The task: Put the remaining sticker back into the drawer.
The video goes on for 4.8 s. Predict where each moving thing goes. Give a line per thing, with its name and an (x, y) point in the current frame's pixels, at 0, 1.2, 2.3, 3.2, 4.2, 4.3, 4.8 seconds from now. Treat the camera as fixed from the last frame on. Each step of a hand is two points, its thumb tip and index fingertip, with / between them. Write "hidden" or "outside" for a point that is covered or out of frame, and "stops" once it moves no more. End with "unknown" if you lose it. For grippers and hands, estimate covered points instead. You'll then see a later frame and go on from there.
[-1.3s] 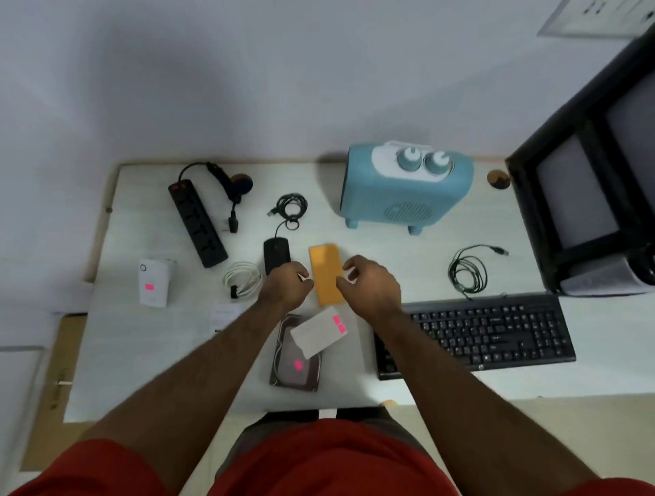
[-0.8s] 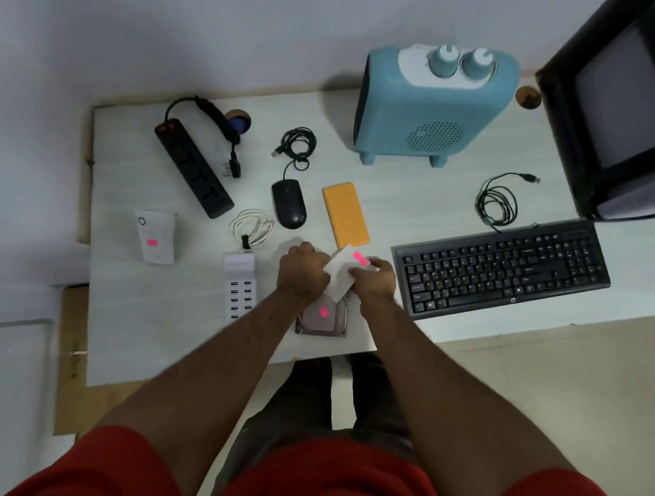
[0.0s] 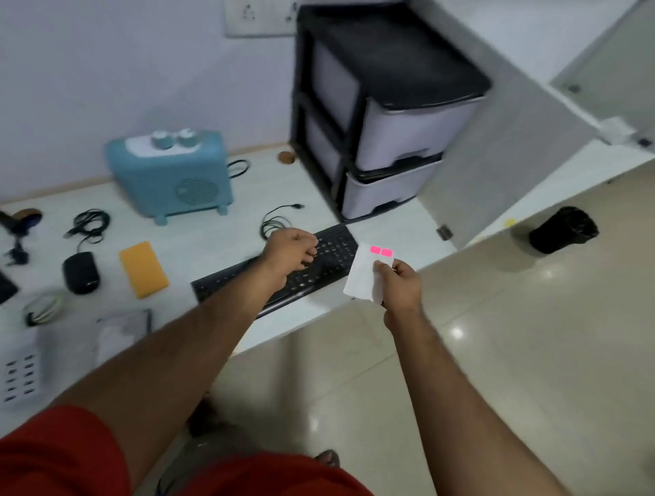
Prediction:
white sheet with pink stickers: (367, 273) (488, 170) (447, 142) (463, 129) hidden hidden hidden
lavender plastic drawer: (394, 121) (361, 153) (372, 182) (380, 166) (383, 138) (372, 136) (372, 136)
left hand: (316, 238)/(319, 240) (427, 160)/(436, 156) (442, 192)/(446, 189) (452, 155)/(450, 173) (425, 151)/(422, 152) (428, 151)/(424, 150) outside
right hand: (380, 264)/(380, 268) (490, 163)/(484, 166) (440, 142)/(449, 143) (481, 137)/(481, 147) (454, 146)/(455, 149) (467, 133)/(461, 142) outside

